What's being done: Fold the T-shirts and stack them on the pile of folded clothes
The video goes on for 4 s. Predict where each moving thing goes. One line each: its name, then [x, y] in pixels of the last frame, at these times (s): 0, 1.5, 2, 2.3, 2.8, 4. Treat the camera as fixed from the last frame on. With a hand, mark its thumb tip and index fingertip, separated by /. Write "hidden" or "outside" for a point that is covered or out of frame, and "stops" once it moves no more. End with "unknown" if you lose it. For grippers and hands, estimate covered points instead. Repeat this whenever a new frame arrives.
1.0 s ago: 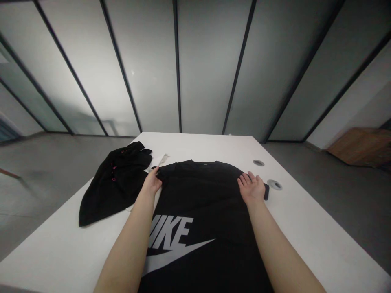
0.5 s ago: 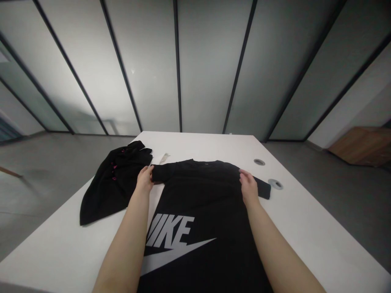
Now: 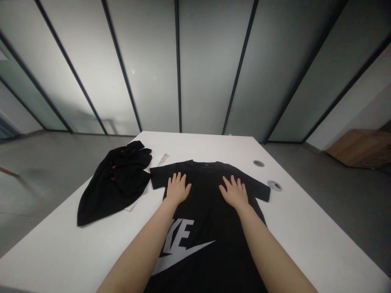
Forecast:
black Nike T-shirt: [204, 220] [213, 226] stops
left hand: [189, 184]/[184, 175] [170, 176]/[165, 170] [167, 174]/[161, 169] [161, 176]/[155, 175] [163, 172]/[159, 167] [178, 191]/[173, 190]
right hand: [221, 186]/[224, 177] [228, 175]/[232, 169] [230, 177]/[229, 175] [230, 177]/[229, 173] [231, 177]/[229, 174] [223, 172]/[222, 171]

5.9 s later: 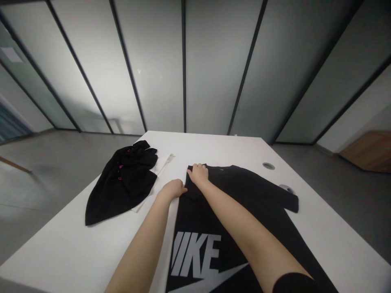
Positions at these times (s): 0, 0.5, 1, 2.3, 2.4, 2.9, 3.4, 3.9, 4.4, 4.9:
black Nike T-shirt: [227, 232] [227, 232] [226, 231] [225, 231] [224, 231] [218, 222] [203, 217] stops
left hand: [185, 191]/[182, 193] [185, 189]/[181, 194] [183, 192]/[180, 193] [189, 183]/[186, 184] [195, 181]/[192, 178] [201, 188]/[193, 177] [190, 182]/[183, 175] [199, 182]/[201, 183] [201, 185]/[202, 186] [201, 187]/[203, 187]
right hand: [189, 170]/[192, 168] [193, 168]/[193, 166] [183, 176]/[182, 169] [188, 173]/[185, 169] [197, 174]/[194, 170] [233, 193]/[235, 184] [224, 199]/[227, 188] [260, 187]/[268, 189] [229, 183]/[230, 173] [232, 182]/[230, 178]

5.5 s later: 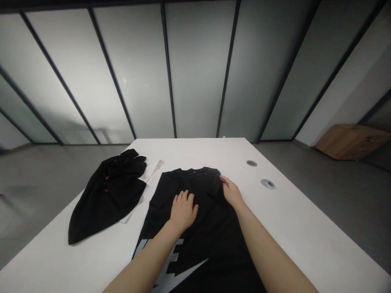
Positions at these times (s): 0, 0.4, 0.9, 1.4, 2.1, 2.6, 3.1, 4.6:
left hand: [195, 205]/[194, 197] [219, 191]/[212, 185] [215, 188]/[216, 190] [214, 185]/[215, 182] [205, 187]/[208, 188] [205, 187]/[204, 186] stops
right hand: [224, 183]/[218, 177] [224, 186]/[219, 180] [216, 174]/[220, 169] [215, 170]/[216, 167] [216, 177]/[213, 173] [218, 171]/[215, 166] [209, 186]/[211, 176] [215, 190]/[218, 180]

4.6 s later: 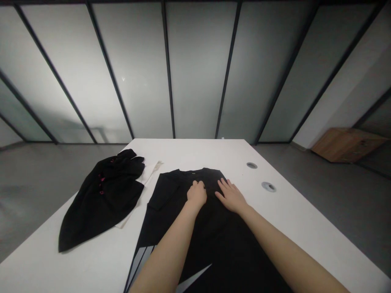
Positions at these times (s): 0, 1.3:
left hand: [205, 190]/[205, 188] [188, 188]/[182, 180]
right hand: [215, 193]/[218, 182] [204, 188]/[205, 179]

